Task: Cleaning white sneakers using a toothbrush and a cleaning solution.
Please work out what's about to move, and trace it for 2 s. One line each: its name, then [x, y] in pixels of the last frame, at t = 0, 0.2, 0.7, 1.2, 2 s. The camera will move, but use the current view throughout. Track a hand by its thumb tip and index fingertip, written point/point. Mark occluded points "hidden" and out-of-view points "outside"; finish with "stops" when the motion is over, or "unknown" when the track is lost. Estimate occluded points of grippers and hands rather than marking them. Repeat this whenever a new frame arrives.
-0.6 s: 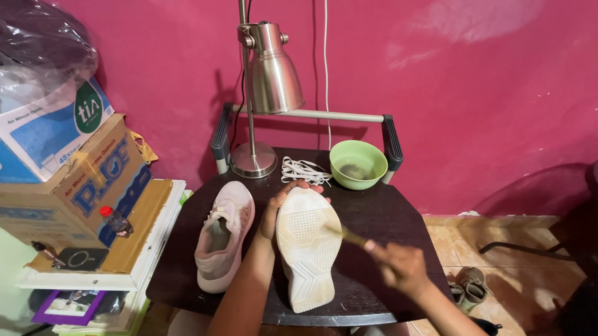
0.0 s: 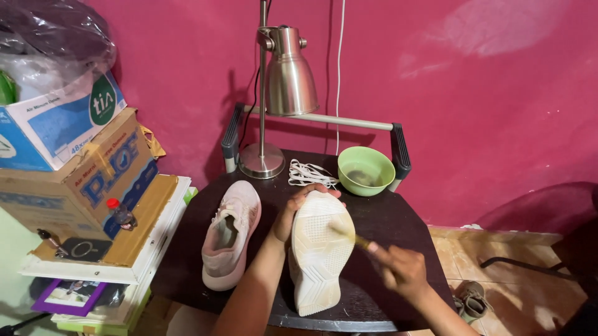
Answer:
yellow toothbrush: [356, 239] [353, 235] [320, 262] [336, 239] [338, 235]
right hand: [383, 261]/[368, 250] [378, 262]/[365, 250] [366, 268]/[346, 260] [369, 265]/[350, 255] [370, 263]/[354, 251]

